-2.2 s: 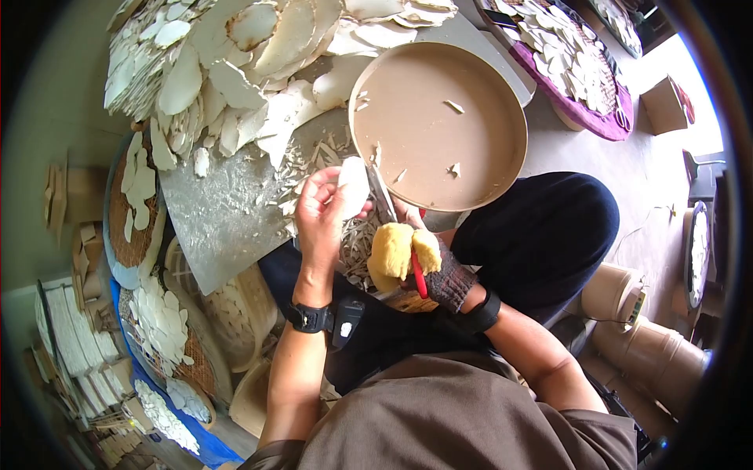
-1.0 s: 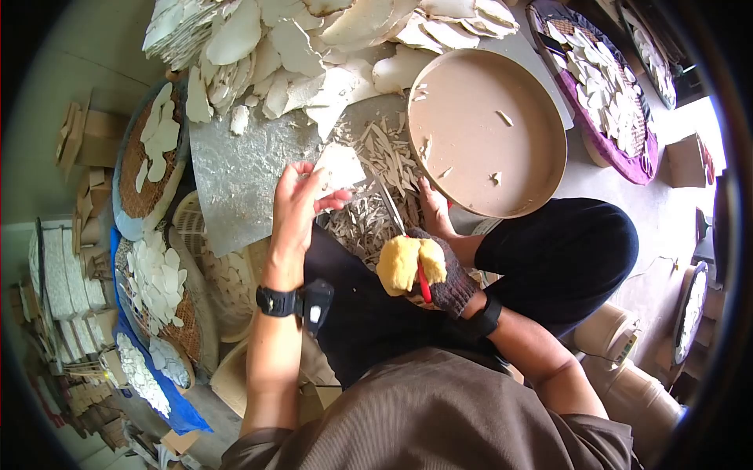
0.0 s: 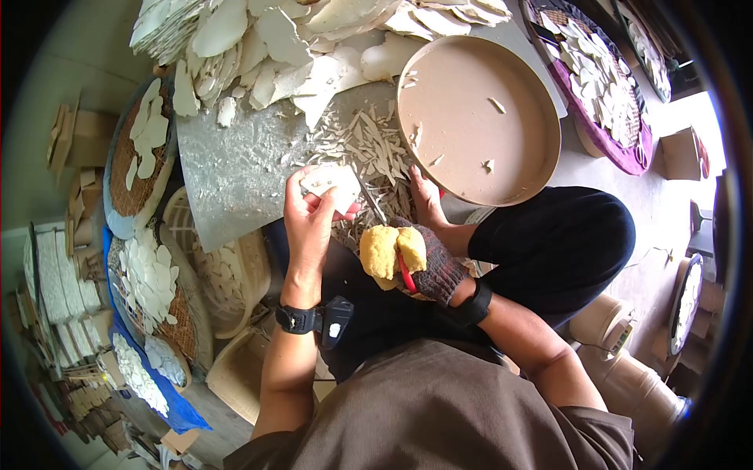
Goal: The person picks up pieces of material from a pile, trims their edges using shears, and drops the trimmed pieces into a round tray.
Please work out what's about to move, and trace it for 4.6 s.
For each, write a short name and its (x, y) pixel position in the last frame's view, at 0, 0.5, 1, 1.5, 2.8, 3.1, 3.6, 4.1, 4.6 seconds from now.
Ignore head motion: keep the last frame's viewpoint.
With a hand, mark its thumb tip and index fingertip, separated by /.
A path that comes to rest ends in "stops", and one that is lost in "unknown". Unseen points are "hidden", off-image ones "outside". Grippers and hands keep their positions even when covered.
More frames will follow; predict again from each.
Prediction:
red shears with yellow padded handles: (389, 237) (383, 237) (379, 235) (382, 229) (372, 241) (364, 247) (361, 255) (373, 237) (370, 243)
angular white slice: (332, 184) (334, 175) (338, 178) (326, 185) (322, 200) hidden hidden hidden hidden
small white slice: (226, 112) (226, 112) (226, 112) (226, 112) (226, 112) (226, 112) (228, 118) (321, 188) (322, 198)
left hand: (337, 187)/(320, 166) (327, 188)/(317, 172) (324, 187)/(322, 171) (326, 186)/(313, 170) (319, 198)/(317, 182) (191, 199)/(184, 185) (230, 126)/(216, 121) (311, 195)/(302, 177) (316, 197)/(315, 180)
right hand: (379, 273)/(379, 236) (373, 269)/(371, 236) (377, 260)/(372, 243) (374, 270)/(369, 234) (369, 273)/(368, 248) (365, 277)/(361, 251) (364, 278)/(358, 254) (367, 265)/(362, 242) (368, 267)/(365, 253)

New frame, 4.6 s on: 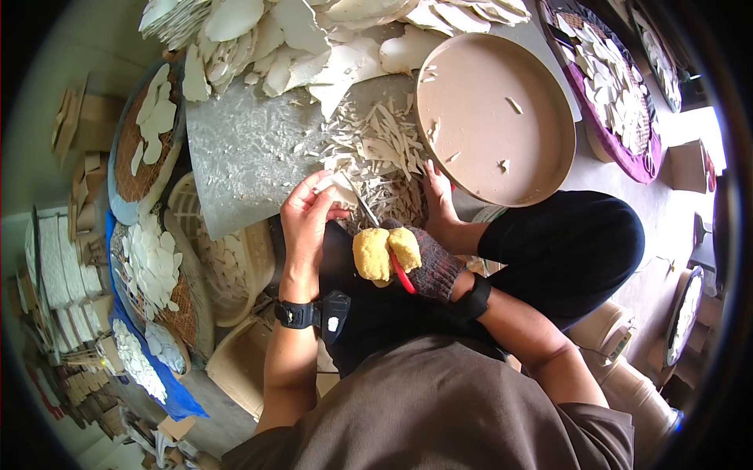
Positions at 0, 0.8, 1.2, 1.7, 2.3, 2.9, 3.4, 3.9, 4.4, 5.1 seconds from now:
red shears with yellow padded handles: (384, 237) (392, 232) (398, 231) (391, 233) (383, 244) (375, 247) (396, 218) (387, 231) (388, 234) (392, 222)
small white slice: (337, 189) (358, 177) (361, 182) (349, 176) (240, 221) hidden hidden hidden hidden hidden
rounded white slice: (278, 78) (278, 78) (278, 78) (278, 78) (278, 78) (266, 75) (343, 181) (337, 177) (342, 175) (358, 189)
left hand: (331, 188)/(329, 171) (349, 179)/(343, 168) (354, 182)/(353, 170) (341, 178)/(333, 158) (239, 221)/(238, 207) (257, 82)/(260, 87) (336, 184)/(334, 170) (335, 183)/(320, 162) (341, 179)/(332, 157) (358, 194)/(349, 168)
right hand: (381, 262)/(378, 247) (385, 259)/(387, 235) (393, 256)/(393, 235) (387, 260)/(386, 236) (379, 268)/(378, 244) (375, 269)/(368, 245) (388, 243)/(377, 221) (384, 256)/(381, 232) (380, 264)/(379, 234) (384, 247)/(382, 226)

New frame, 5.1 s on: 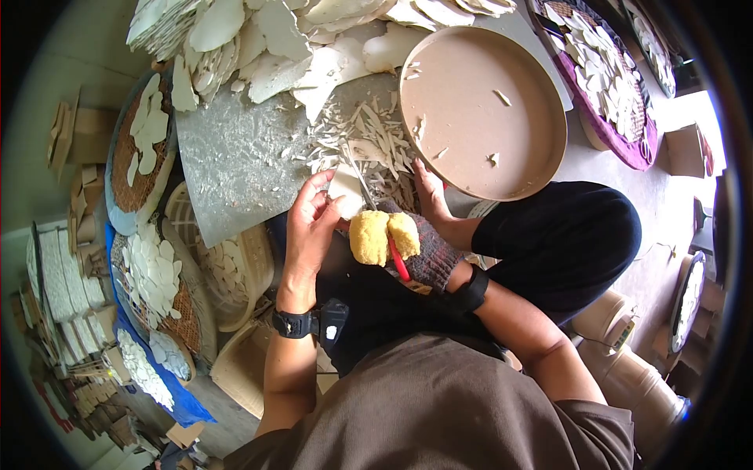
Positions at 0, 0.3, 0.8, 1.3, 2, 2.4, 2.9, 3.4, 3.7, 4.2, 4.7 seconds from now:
red shears with yellow padded handles: (380, 222) (379, 226) (371, 232) (374, 236) (372, 233) (376, 232) (367, 238) (369, 234) (382, 215) (401, 234) (461, 219)
rounded white slice: (345, 192) (326, 182) (321, 189) (330, 195) (327, 201) (321, 199) hidden hidden hidden hidden hidden
large jagged white slice: (282, 31) (282, 31) (282, 31) (282, 31) (282, 31) (282, 31) (282, 31) (268, 35) (292, 166) (347, 173) (424, 129)
left hand: (344, 197)/(334, 171) (320, 188)/(297, 176) (313, 188)/(301, 169) (324, 189)/(318, 169) (321, 197)/(313, 185) (322, 190)/(323, 185) (197, 165)/(189, 150) (259, 62)/(262, 67) (278, 170)/(261, 154) (342, 179)/(320, 150) (422, 130)/(407, 96)
right hand: (373, 247)/(370, 227) (375, 256)/(373, 234) (369, 255)/(366, 237) (372, 260)/(371, 243) (370, 263)/(365, 245) (376, 275)/(366, 239) (368, 259)/(361, 242) (370, 259)/(364, 235) (377, 263)/(376, 224) (392, 262)/(385, 237) (447, 240)/(447, 213)

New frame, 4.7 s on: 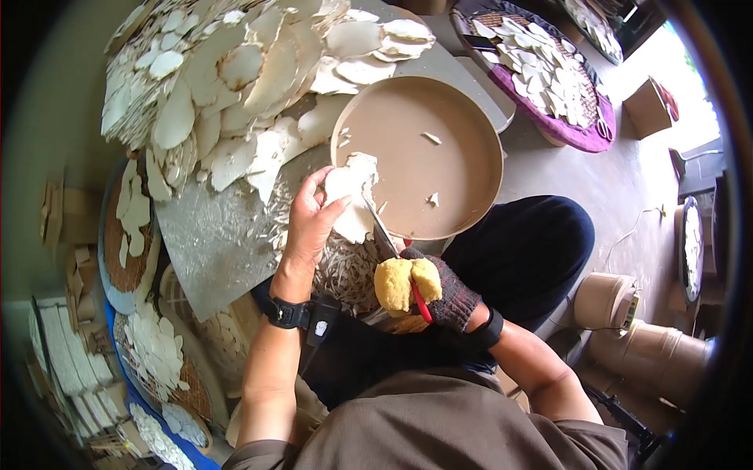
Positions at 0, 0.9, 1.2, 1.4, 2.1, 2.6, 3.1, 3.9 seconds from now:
red shears with yellow padded handles: (402, 266) (371, 246) (337, 244) (331, 263) (348, 294) (353, 279) (349, 279) (340, 294)
round tan tray: (416, 157) (416, 157) (386, 176) (379, 180) stops
large jagged white slice: (352, 195) (279, 213) (257, 228) (248, 233) (286, 229) (302, 261) (289, 258) (266, 256)
left hand: (348, 197)/(334, 168) (278, 227)/(264, 209) (257, 245)/(246, 231) (252, 246)/(233, 230) (292, 245)/(266, 222) (302, 279)/(279, 250) (284, 274)/(270, 253) (267, 261)/(237, 250)
right hand: (393, 286)/(389, 262) (360, 248)/(354, 250) (328, 247)/(319, 248) (322, 290)/(321, 285) (340, 316)/(334, 292) (347, 318)/(336, 280) (346, 301)/(337, 288) (339, 320)/(331, 297)

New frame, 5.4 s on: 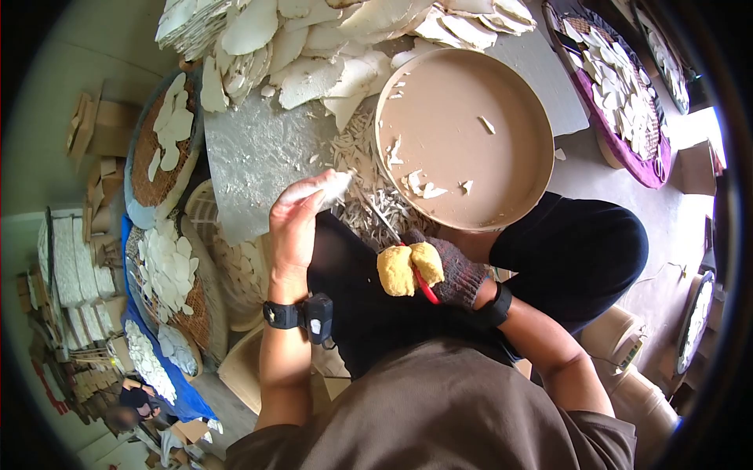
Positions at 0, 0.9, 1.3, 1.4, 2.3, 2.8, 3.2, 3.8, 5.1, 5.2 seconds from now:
large jagged white slice: (333, 187) (334, 194) (317, 188) (321, 189) (346, 194) (341, 186) (323, 188) (336, 200) hidden hidden
left hand: (321, 196)/(325, 183) (334, 203)/(339, 191) (311, 192)/(293, 175) (318, 192)/(294, 172) (341, 203)/(331, 179) (324, 204)/(323, 186) (317, 202)/(326, 194) (324, 208)/(322, 191) outside/(356, 7) outside
right hand: (403, 278)/(398, 249) (390, 281)/(383, 253) (393, 277)/(390, 256) (393, 277)/(392, 258) (396, 274)/(392, 244) (403, 281)/(395, 254) (403, 283)/(386, 263) (406, 277)/(398, 247) (397, 285)/(389, 259) (399, 284)/(391, 257)

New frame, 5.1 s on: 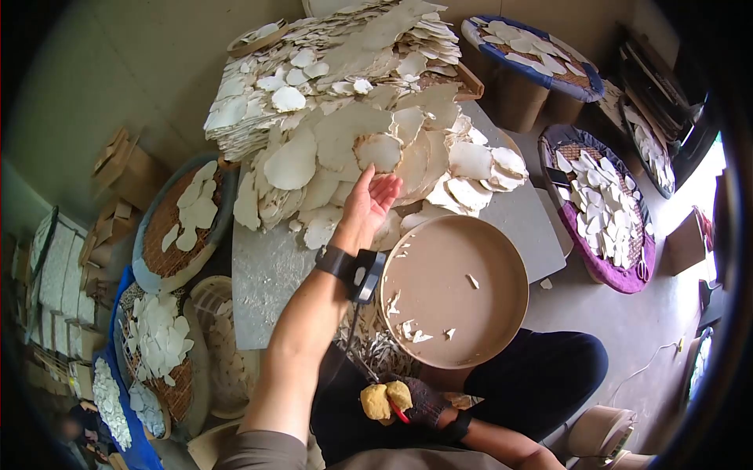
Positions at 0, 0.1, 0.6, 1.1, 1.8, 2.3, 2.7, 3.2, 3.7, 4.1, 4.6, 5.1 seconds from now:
red shears with yellow padded handles: (382, 389) (383, 388) (390, 377) (381, 379) (385, 373) (376, 365) (367, 357) (370, 364) (374, 367) (374, 365) (374, 368) (370, 371)
brown-rimmed white slice: (378, 153) (377, 152) (320, 297) (345, 336) (357, 338) (350, 329) (341, 325) (335, 336) (333, 330) (339, 329) (338, 335) (328, 339)
left hand: (373, 166)/(381, 175) (380, 160)/(384, 166) (316, 307)/(319, 300) (340, 343)/(326, 323) (350, 343)/(342, 317) (335, 332)/(327, 312) (327, 329)/(326, 309) (334, 336)/(328, 320) (332, 331)/(321, 317) (337, 331)/(329, 313) (333, 334)/(334, 322) (327, 335)/(320, 324)
right hand: (383, 406)/(379, 386) (385, 405)/(381, 384) (387, 391)/(381, 378) (377, 396)/(376, 385) (379, 395)/(376, 380) (373, 397)/(363, 374) (360, 381)/(354, 361) (366, 384)/(361, 369) (370, 387)/(363, 376) (368, 389)/(362, 375) (370, 389)/(367, 377) (368, 396)/(365, 380)

